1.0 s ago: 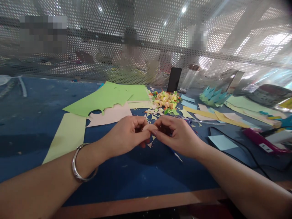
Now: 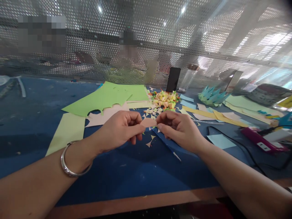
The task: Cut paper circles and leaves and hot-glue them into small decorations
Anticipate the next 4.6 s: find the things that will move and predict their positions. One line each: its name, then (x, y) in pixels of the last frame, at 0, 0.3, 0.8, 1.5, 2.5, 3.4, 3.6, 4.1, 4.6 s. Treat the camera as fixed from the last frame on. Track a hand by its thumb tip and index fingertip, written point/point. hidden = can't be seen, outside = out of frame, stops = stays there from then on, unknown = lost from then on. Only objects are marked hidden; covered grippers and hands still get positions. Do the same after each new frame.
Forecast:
small pink paper petal: (149, 122) (150, 124) (147, 136) (149, 123) (151, 126) (150, 127) (151, 129) (150, 128) (146, 142)
left hand: (148, 128)/(140, 133) (147, 129)/(140, 133) (153, 134)/(149, 138) (154, 125)/(154, 126) (156, 131)/(156, 131) (155, 132)/(152, 139) (155, 133)/(152, 140) (146, 124)/(139, 131) (135, 127)/(137, 121)
right hand: (158, 127)/(158, 127) (159, 129)/(162, 131) (156, 134)/(157, 136) (155, 129)/(154, 131) (152, 128)/(155, 126) (151, 131)/(156, 129) (151, 132)/(157, 130) (152, 128)/(157, 130) (147, 142)/(153, 143)

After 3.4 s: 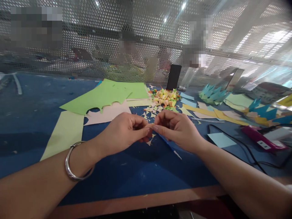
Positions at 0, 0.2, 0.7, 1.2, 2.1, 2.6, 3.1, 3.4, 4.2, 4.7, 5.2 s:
small pink paper petal: (151, 126) (152, 127) (151, 127) (146, 142) stops
small green paper leaf: hidden hidden (136, 124) (134, 124) (133, 125) (144, 124) (146, 123) (147, 123) (150, 122) (150, 123) (149, 126)
left hand: (155, 130)/(152, 138) (156, 131)/(153, 139) (146, 122)/(140, 130) (135, 125)/(137, 119) (134, 122)/(142, 118) (148, 123)/(148, 113) (156, 129)/(155, 122) (155, 129)/(153, 125) (153, 125)/(152, 125) (155, 127)/(152, 122) (149, 132)/(151, 125)
right hand: (151, 130)/(157, 128) (151, 130)/(158, 129) (152, 126)/(158, 128) (147, 141)/(153, 142) (153, 135)/(151, 135) (153, 130)/(150, 131) (155, 129)/(156, 131) (154, 128)/(156, 131) (153, 126)/(156, 128) (153, 129)/(157, 131) (155, 134)/(159, 133)

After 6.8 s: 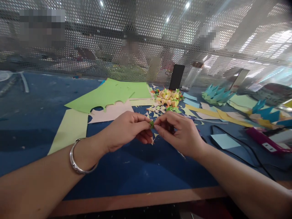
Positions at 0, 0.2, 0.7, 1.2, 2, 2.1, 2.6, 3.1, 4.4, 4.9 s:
left hand: (155, 127)/(156, 132) (154, 126)/(157, 135) (158, 132)/(156, 139) (156, 133)/(155, 138) (154, 126)/(150, 127) (155, 126)/(150, 126) (157, 127)/(150, 126) (157, 123)/(151, 123) (161, 125)/(153, 126) (156, 126)/(150, 126)

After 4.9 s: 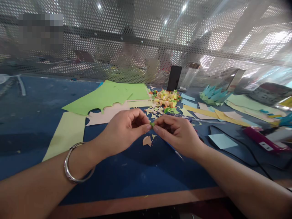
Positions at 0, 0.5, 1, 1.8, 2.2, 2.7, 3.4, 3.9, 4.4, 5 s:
small pink paper petal: (147, 141) (147, 141) (147, 141) (149, 142) (148, 131) (151, 126) (149, 130) stops
left hand: (153, 127)/(148, 128) (153, 130)/(149, 130) (158, 133)/(151, 126) (153, 137)/(150, 132) (147, 135)/(147, 136) (153, 132)/(151, 131) (152, 124)/(146, 120) (149, 122)/(145, 114) (150, 123)/(145, 116) (153, 124)/(145, 119)

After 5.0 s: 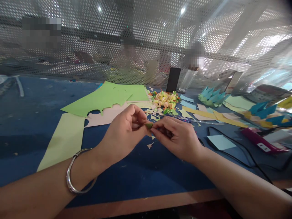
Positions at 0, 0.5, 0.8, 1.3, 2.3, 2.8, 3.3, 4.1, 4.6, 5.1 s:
small pink paper petal: (149, 131) (149, 135) (149, 135) (150, 135) (150, 128) (151, 126) (151, 127) (149, 126) (148, 126) (151, 121)
small green paper leaf: (149, 126) (150, 129) (150, 130) (151, 130) (150, 132) (150, 131) (150, 132) (148, 131) (148, 130) (149, 128)
left hand: (153, 126)/(145, 120) (153, 130)/(145, 123) (154, 130)/(145, 124) (152, 131)/(144, 124) (153, 130)/(146, 118) (153, 128)/(144, 116) (154, 128)/(143, 117) (150, 124)/(139, 119) (149, 124)/(139, 118) (151, 122)/(145, 119)
right hand: (156, 130)/(155, 132) (155, 129)/(155, 129) (156, 130)/(155, 130) (156, 130)/(157, 132) (158, 130)/(158, 132) (156, 130)/(157, 132) (157, 131)/(157, 133) (156, 130)/(155, 132) (155, 130)/(153, 131) (158, 124)/(155, 128)

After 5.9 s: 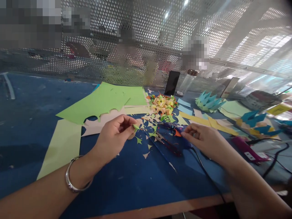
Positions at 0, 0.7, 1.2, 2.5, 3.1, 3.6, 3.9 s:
small pink paper petal: (139, 122) (139, 123) (139, 124) (146, 131) (146, 131) (144, 130) (143, 129)
small green paper leaf: (136, 127) (136, 128) (137, 130) (143, 138) (144, 138) (142, 136) (141, 134)
blue hot glue gun: (182, 133) (187, 123) (199, 117) (180, 140) (181, 140) (183, 139) (184, 135)
left hand: (137, 126)/(136, 125) (138, 127)/(136, 126) (139, 127)/(137, 127) (143, 135)/(142, 134) (143, 135)/(142, 134) (143, 133)/(140, 131) (145, 132)/(142, 128)
right hand: (182, 135)/(185, 136) (194, 132)/(195, 131) (202, 133)/(199, 135) (171, 149)/(170, 152) (171, 148)/(168, 147) (172, 148)/(170, 151) (173, 145)/(184, 160)

